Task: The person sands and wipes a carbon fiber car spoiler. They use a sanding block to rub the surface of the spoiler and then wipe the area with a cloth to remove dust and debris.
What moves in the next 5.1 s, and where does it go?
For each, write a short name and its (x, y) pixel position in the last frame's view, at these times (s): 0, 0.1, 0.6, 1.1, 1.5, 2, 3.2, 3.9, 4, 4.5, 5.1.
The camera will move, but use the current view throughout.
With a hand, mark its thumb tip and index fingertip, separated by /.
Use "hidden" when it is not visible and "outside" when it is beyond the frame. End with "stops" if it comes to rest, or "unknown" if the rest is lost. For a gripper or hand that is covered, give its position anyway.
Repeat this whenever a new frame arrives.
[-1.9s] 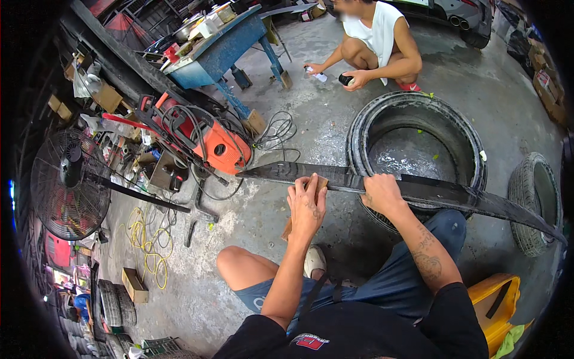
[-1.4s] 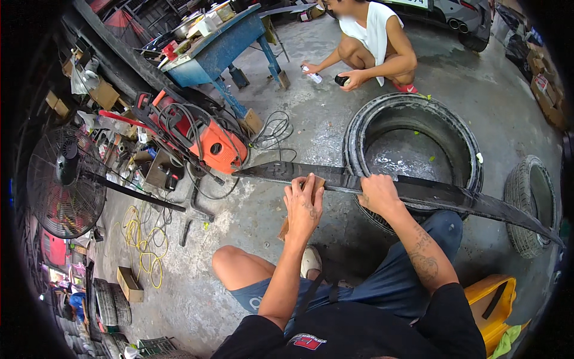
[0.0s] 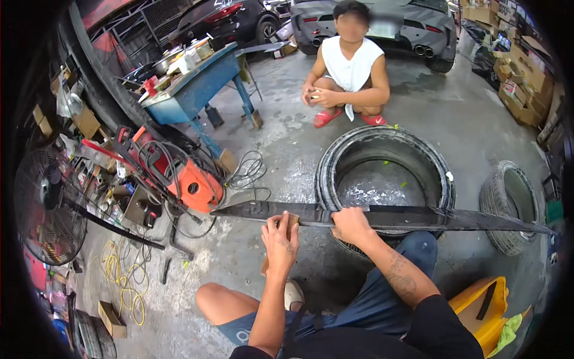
long black carbon fiber spoiler: (395, 218) (396, 218) (395, 218) (394, 217) (394, 217) (382, 223) (373, 221) (410, 219) (405, 220) (411, 218) (409, 191)
wooden sanding block with sandpaper: (277, 244) (279, 243) (278, 244) (280, 243) (282, 243) (279, 255) (277, 253) (289, 219) (286, 218) (286, 217) (291, 171)
right hand: (335, 229)/(341, 223) (336, 229)/(343, 224) (335, 229)/(342, 224) (336, 229)/(342, 223) (339, 227)/(345, 221) (344, 221)/(343, 210) (331, 230)/(332, 218) (374, 235)/(380, 216) (435, 234)/(440, 220) (494, 227)/(490, 229) (493, 180)/(491, 183)

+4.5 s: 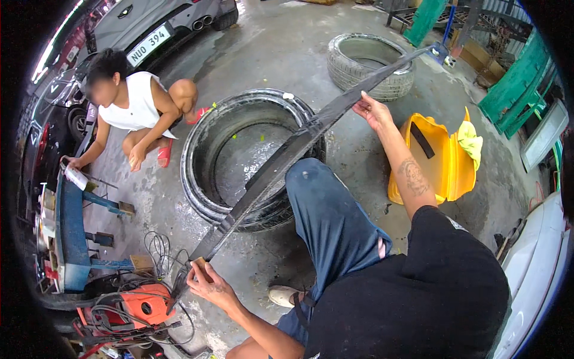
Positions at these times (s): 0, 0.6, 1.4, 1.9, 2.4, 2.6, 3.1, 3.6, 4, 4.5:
long black carbon fiber spoiler: (276, 164) (255, 148) (245, 148) (254, 162) (250, 177) (253, 177) (249, 166) (239, 169) (237, 185) (237, 207)
wooden sanding block with sandpaper: (201, 265) (167, 232) (160, 219) (181, 243) (180, 266) (192, 265) (207, 261) (228, 262) (215, 276) (211, 292)
left hand: (205, 267)/(192, 263) (171, 232)/(159, 229) (162, 218)/(154, 216) (185, 241)/(169, 239) (185, 265)/(172, 266) (196, 265)/(185, 265) (211, 260)/(199, 259) (202, 259)/(191, 255) (188, 281)/(178, 268) (189, 300)/(181, 286)
right hand: (361, 93)/(358, 97) (323, 63)/(324, 67) (308, 58)/(308, 63) (335, 69)/(341, 73) (322, 81)/(324, 85) (324, 83)/(324, 87) (331, 73)/(334, 77) (327, 45)/(329, 52) (327, 47)/(331, 55) (305, 91)/(305, 97)

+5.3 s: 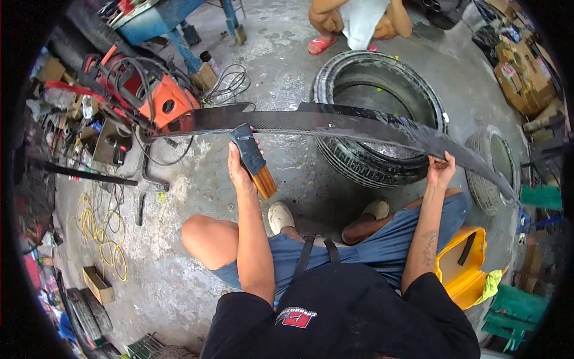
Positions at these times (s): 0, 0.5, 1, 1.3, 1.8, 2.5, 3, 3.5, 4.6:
long black carbon fiber spoiler: (345, 124) (364, 123) (380, 130) (366, 128) stops
wooden sanding block with sandpaper: (254, 162) (291, 156) (300, 158) (304, 158) (322, 158) (283, 142) (312, 102) (272, 109) (335, 200)
left hand: (230, 144)/(243, 130) (282, 131)/(294, 125) (292, 132)/(301, 127) (300, 132)/(306, 129) (324, 131)/(324, 125) (292, 124)/(293, 109) (311, 95)/(308, 78) (268, 95)/(258, 90) (328, 181)/(324, 173)
right hand: (447, 153)/(445, 155) (444, 157)/(442, 159) (437, 163)/(423, 173) (481, 169)/(478, 168) (407, 335)/(395, 322) (443, 302)/(414, 305) (455, 274)/(452, 269) (444, 253)/(443, 254) (475, 203)/(471, 200)

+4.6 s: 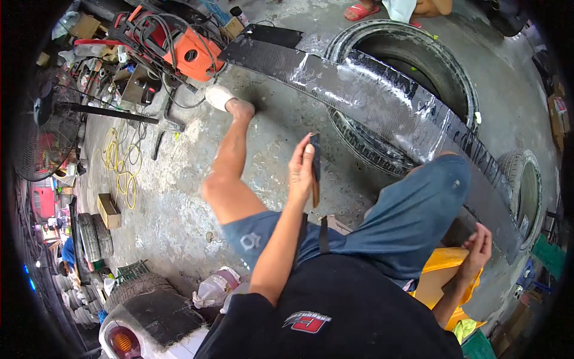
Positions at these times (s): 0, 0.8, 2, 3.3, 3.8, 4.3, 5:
wooden sanding block with sandpaper: (316, 169) (333, 151) (313, 152) (308, 175) (305, 174) (295, 109) (268, 99)
left hand: (311, 147)/(312, 137) (333, 147)/(334, 140) (311, 139)/(312, 133) (294, 155)/(305, 150) (295, 153)/(299, 144) (304, 86)/(291, 82) (263, 72)/(268, 73)
right hand: (477, 230)/(473, 224) (283, 214)/(285, 201) (343, 112)/(347, 84) (449, 283)/(449, 279) (394, 150)/(394, 129) (349, 110)/(349, 87) (371, 116)/(378, 94)

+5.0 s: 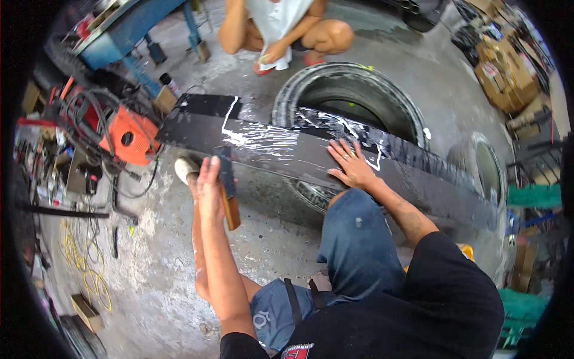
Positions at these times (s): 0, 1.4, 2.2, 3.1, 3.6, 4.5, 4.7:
wooden sanding block with sandpaper: (228, 187) (274, 228) (261, 225) (187, 136) (167, 62) (253, 206) (281, 220)
left hand: (216, 158)/(219, 155) (300, 206)/(294, 179) (283, 197)/(268, 172) (227, 110)/(197, 79) (213, 25)/(201, 10) (259, 180)/(246, 171) (283, 218)/(276, 212)
right hand: (331, 172)/(332, 147) (376, 187)/(372, 168) (378, 196)/(373, 170) (376, 187)/(371, 172) (379, 191)/(377, 164) (376, 194)/(374, 166) (386, 187)/(386, 170)

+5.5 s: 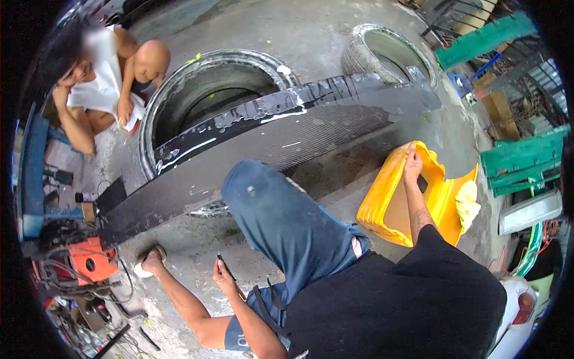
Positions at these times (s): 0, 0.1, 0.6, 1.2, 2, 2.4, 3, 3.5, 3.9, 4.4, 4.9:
wooden sanding block with sandpaper: (229, 273) (227, 276) (230, 275) (231, 280) (230, 278) (235, 262) (231, 257) (226, 250) (222, 258) (222, 260) (233, 260)
left hand: (221, 261)/(218, 260) (220, 263)/(218, 262) (225, 263)/(222, 262) (226, 266)/(223, 264) (223, 265)/(221, 264) (230, 254)/(228, 252) (230, 254)/(228, 253) (226, 248)/(224, 246) (228, 250)/(223, 247) (231, 257)/(224, 251) (237, 261)/(230, 255)
right hand: (409, 146)/(403, 153) (407, 160)/(399, 166) (410, 176)/(407, 177) (383, 104)/(396, 100) (241, 172)/(239, 142) (352, 108)/(367, 96) (184, 198)/(177, 170) (211, 160)/(208, 136) (344, 104)/(359, 94) (235, 168)/(232, 145) (235, 154)/(245, 128)

